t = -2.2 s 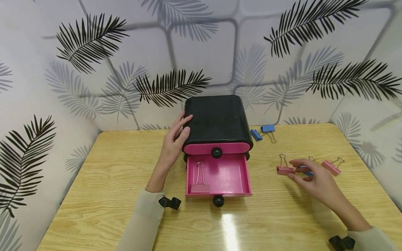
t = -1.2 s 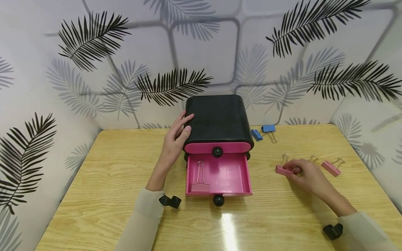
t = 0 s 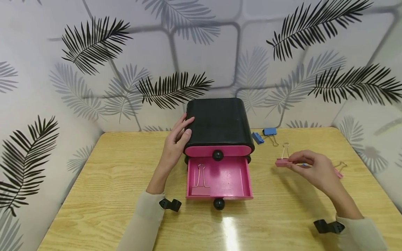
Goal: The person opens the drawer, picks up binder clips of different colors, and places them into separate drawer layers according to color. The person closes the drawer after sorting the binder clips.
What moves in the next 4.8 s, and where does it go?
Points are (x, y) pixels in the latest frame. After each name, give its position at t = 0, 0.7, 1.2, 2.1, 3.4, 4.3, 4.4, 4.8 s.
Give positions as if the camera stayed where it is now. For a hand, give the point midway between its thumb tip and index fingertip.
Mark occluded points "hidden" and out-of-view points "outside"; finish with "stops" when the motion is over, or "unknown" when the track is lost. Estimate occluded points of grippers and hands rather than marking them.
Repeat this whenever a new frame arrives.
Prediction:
pink binder clip: (284, 161) (278, 164) (275, 165) (265, 172) (245, 184) (230, 184) (228, 185) (224, 185)
right hand: (282, 160) (279, 165) (277, 168) (269, 177) (250, 186) (236, 186) (234, 186) (230, 187)

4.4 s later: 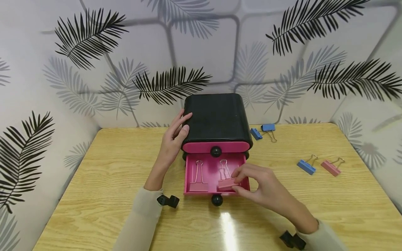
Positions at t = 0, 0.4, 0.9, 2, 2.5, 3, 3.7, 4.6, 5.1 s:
pink binder clip: (226, 181) (222, 181) (217, 183) stops
right hand: (232, 182) (228, 183) (222, 182) (220, 179) (229, 173) (242, 171) (278, 166) (313, 159) (319, 157)

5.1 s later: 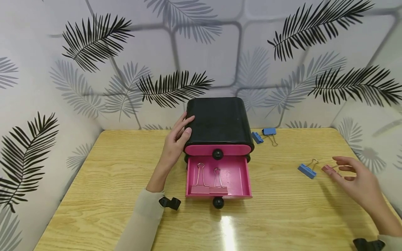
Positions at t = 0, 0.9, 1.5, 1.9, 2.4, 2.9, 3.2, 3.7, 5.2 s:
pink binder clip: (330, 171) (332, 172) (333, 171) (332, 169) (325, 162) (317, 163) (312, 164) (305, 165) (280, 176)
right hand: (320, 161) (323, 168) (325, 167) (324, 167) (318, 162) (313, 162) (309, 164) (303, 167) (283, 180)

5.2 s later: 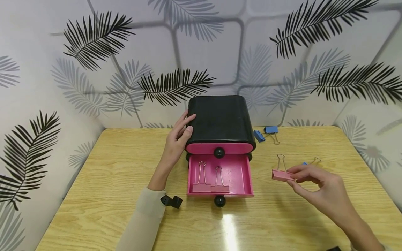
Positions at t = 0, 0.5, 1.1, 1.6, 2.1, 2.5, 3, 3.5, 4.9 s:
pink binder clip: (283, 174) (274, 176) (261, 182) (249, 181) (241, 182) (240, 184) (238, 186) (237, 187) (238, 183)
right hand: (285, 179) (275, 180) (264, 184) (253, 183) (244, 183) (242, 184) (241, 186) (241, 183) (221, 202)

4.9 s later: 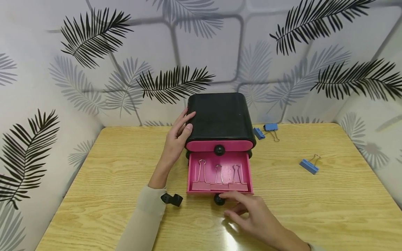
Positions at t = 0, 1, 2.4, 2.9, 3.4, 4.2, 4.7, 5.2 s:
pink drawer with black knob: (220, 176) (220, 170) (219, 161) (219, 157) stops
right hand: (222, 200) (220, 188) (218, 162) (218, 159) (219, 160) (220, 168) (218, 168) (217, 172)

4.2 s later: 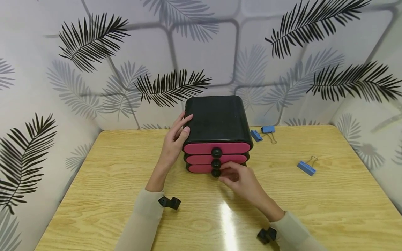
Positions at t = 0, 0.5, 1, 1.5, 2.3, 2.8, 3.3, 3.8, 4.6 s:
pink drawer with black knob: (215, 169) (216, 169) (216, 172) (217, 178) (217, 182) stops
right hand: (218, 171) (216, 171) (215, 174) (216, 187) (217, 195) (218, 196) (226, 190) (248, 171) (278, 153)

